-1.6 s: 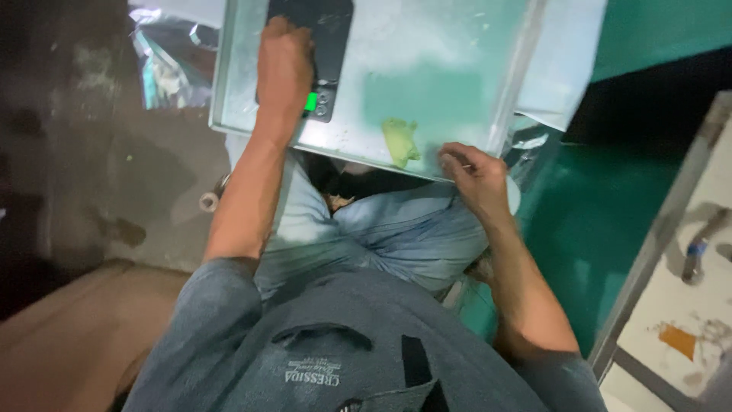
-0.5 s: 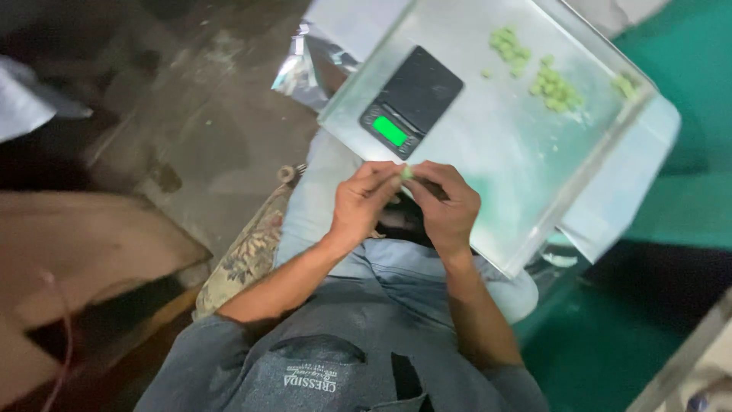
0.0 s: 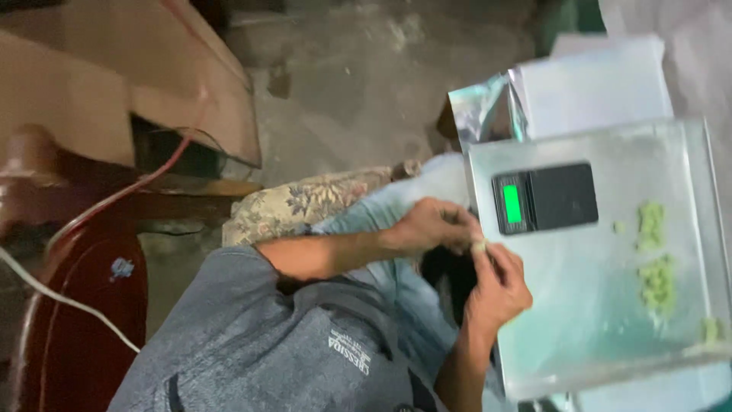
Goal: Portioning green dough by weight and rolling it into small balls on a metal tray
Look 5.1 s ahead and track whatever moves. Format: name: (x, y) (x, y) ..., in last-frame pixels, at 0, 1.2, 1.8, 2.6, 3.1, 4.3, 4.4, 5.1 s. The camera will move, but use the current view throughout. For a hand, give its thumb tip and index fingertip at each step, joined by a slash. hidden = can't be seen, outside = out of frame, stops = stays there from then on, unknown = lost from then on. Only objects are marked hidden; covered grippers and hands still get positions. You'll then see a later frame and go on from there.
small green dough piece: (480, 245) (506, 256) (504, 267) (489, 274) (483, 274) (495, 282) (496, 281) (499, 301)
left hand: (481, 236)/(480, 230) (499, 248)/(502, 250) (496, 266)/(496, 258) (489, 265)/(482, 272) (492, 266)/(479, 272) (493, 283)/(514, 275) (491, 283)/(510, 278) (503, 310)/(520, 309)
right hand: (475, 247)/(487, 245) (512, 261)/(518, 258) (499, 273)/(516, 271) (486, 276)/(500, 274) (480, 271)/(498, 266) (494, 279)/(488, 276) (498, 280)/(490, 277) (498, 305)/(484, 292)

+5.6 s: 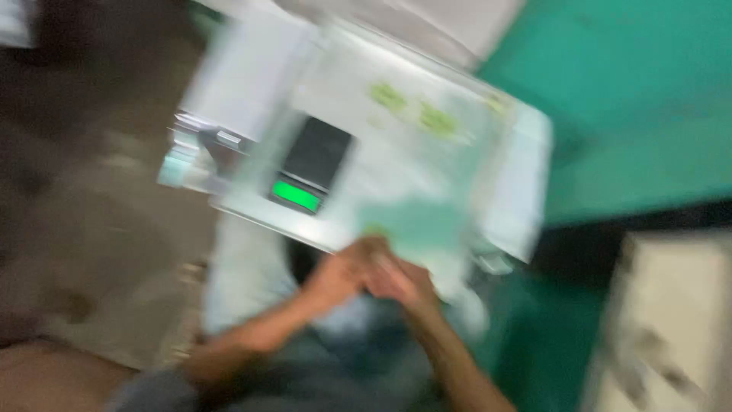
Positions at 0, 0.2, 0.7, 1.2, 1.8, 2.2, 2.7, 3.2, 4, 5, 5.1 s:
right hand: (385, 254)/(376, 260) (390, 247)/(382, 251) (414, 237)/(411, 227) (405, 238)/(401, 235) (417, 238)/(412, 235) (422, 242)/(421, 233) (421, 236)/(416, 235) (411, 239)/(412, 232) (413, 241)/(409, 239) (424, 234)/(410, 233) (421, 235)/(411, 231)

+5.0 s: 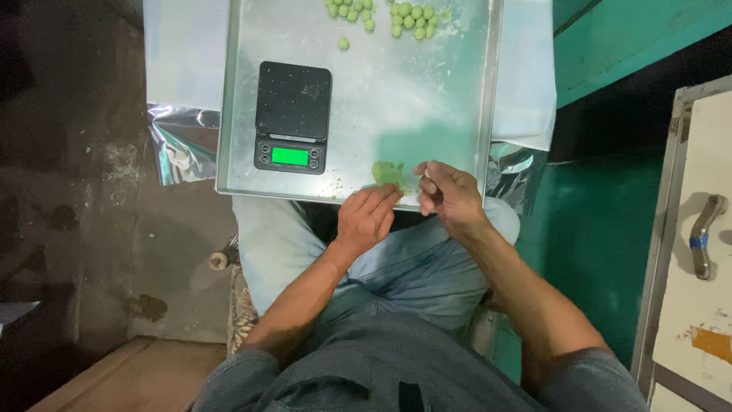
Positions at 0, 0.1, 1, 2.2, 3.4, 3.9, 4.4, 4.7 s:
large green dough lump: (389, 174) (389, 174) (389, 174) (389, 174) (389, 174) (389, 174) (398, 185) (397, 187)
small green dough piece: hidden hidden hidden hidden (411, 176) (432, 169) stops
left hand: (393, 204)/(402, 193) (392, 204)/(402, 193) (392, 207)/(401, 194) (393, 203)/(402, 191) (395, 209)/(403, 195) (393, 205)/(401, 195) (395, 168)/(396, 155) (399, 172)/(395, 163)
right hand: (430, 166)/(415, 169) (427, 168)/(415, 166) (428, 169)/(421, 166) (421, 179)/(416, 172) (414, 179)/(412, 172) (431, 168)/(429, 160) (435, 164)/(429, 154) (439, 160)/(431, 154)

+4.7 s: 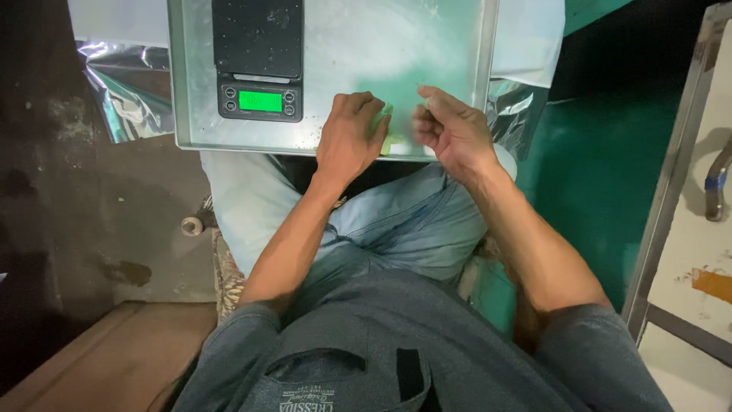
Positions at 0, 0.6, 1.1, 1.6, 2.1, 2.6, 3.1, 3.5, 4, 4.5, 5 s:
large green dough lump: (384, 134) (388, 139) (384, 143) (377, 128) (371, 124) (370, 117) (355, 102) (355, 108) (350, 104) (374, 112) (384, 130)
left hand: (387, 116)/(382, 106) (391, 117)/(373, 127) (408, 150)/(386, 139) (404, 139)/(384, 125) (394, 126)/(378, 128) (389, 119)/(371, 113) (372, 109)/(355, 78) (372, 104)/(357, 94) (370, 103)/(353, 89) (378, 127)/(375, 89) (390, 146)/(389, 102)
right hand: (431, 101)/(423, 94) (422, 109)/(420, 101) (428, 104)/(420, 99) (423, 111)/(421, 98) (434, 104)/(424, 100) (435, 98)/(426, 107) (420, 105)/(419, 103) (422, 102)/(417, 112) (426, 107)/(439, 91) (402, 127)/(411, 104) (396, 138)/(404, 116)

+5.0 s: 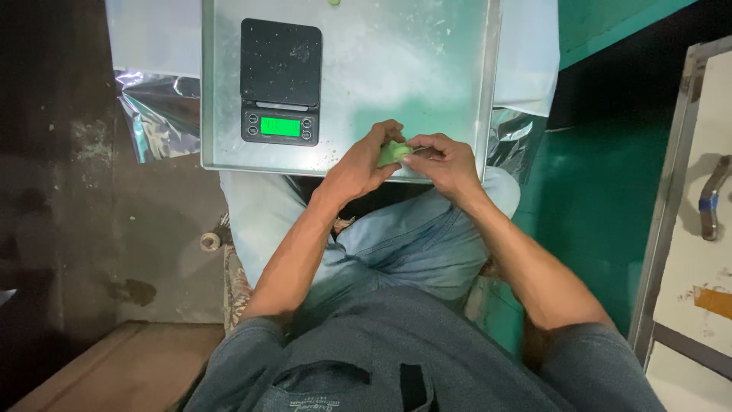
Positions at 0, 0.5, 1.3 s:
large green dough lump: (393, 152) (393, 156) (372, 126)
small green dough piece: hidden (407, 162) (425, 134)
left hand: (399, 167)/(399, 127) (400, 170)/(401, 140) (375, 134)/(373, 114)
right hand: (405, 160)/(412, 140) (399, 163)/(412, 151) (426, 135)/(432, 129)

